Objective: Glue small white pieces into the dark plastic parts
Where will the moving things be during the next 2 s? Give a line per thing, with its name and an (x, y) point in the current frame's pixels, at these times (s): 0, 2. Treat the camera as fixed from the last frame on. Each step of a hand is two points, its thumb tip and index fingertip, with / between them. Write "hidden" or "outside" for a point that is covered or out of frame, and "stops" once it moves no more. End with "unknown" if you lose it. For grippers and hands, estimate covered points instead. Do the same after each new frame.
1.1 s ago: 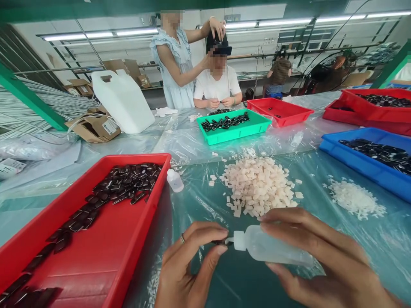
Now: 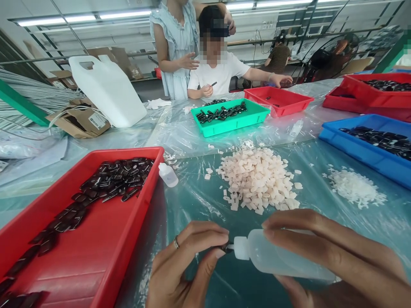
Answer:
translucent glue squeeze bottle: (280, 255) (279, 227)
right hand: (283, 277)/(266, 238) (279, 232)/(268, 212)

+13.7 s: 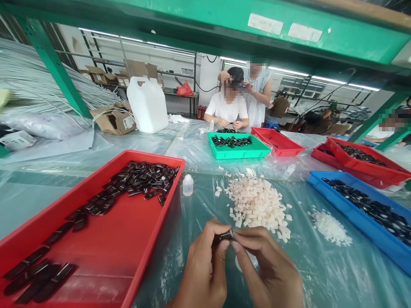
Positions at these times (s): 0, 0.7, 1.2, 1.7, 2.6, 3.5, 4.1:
translucent glue squeeze bottle: (244, 261) (244, 261) (244, 261) (244, 261) (257, 235) (268, 245) (275, 254)
dark plastic part: (223, 237) (245, 233) hidden hidden hidden hidden hidden
dark plastic part: hidden hidden hidden hidden (226, 230) (231, 241) (235, 247)
right hand: (237, 243)/(231, 243) (267, 230)/(270, 230) unknown

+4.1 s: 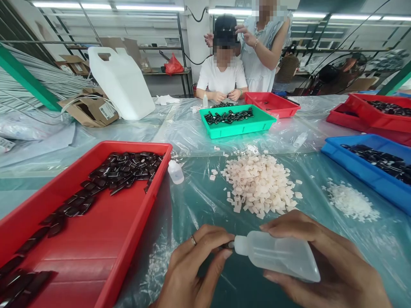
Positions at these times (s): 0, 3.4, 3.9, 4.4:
translucent glue squeeze bottle: (277, 254) hidden hidden (295, 255)
dark plastic part: (225, 246) (234, 253) (232, 253) (219, 248)
left hand: (223, 251)/(238, 243) (226, 258)/(242, 249) (223, 254)/(239, 247) (215, 241)/(234, 247)

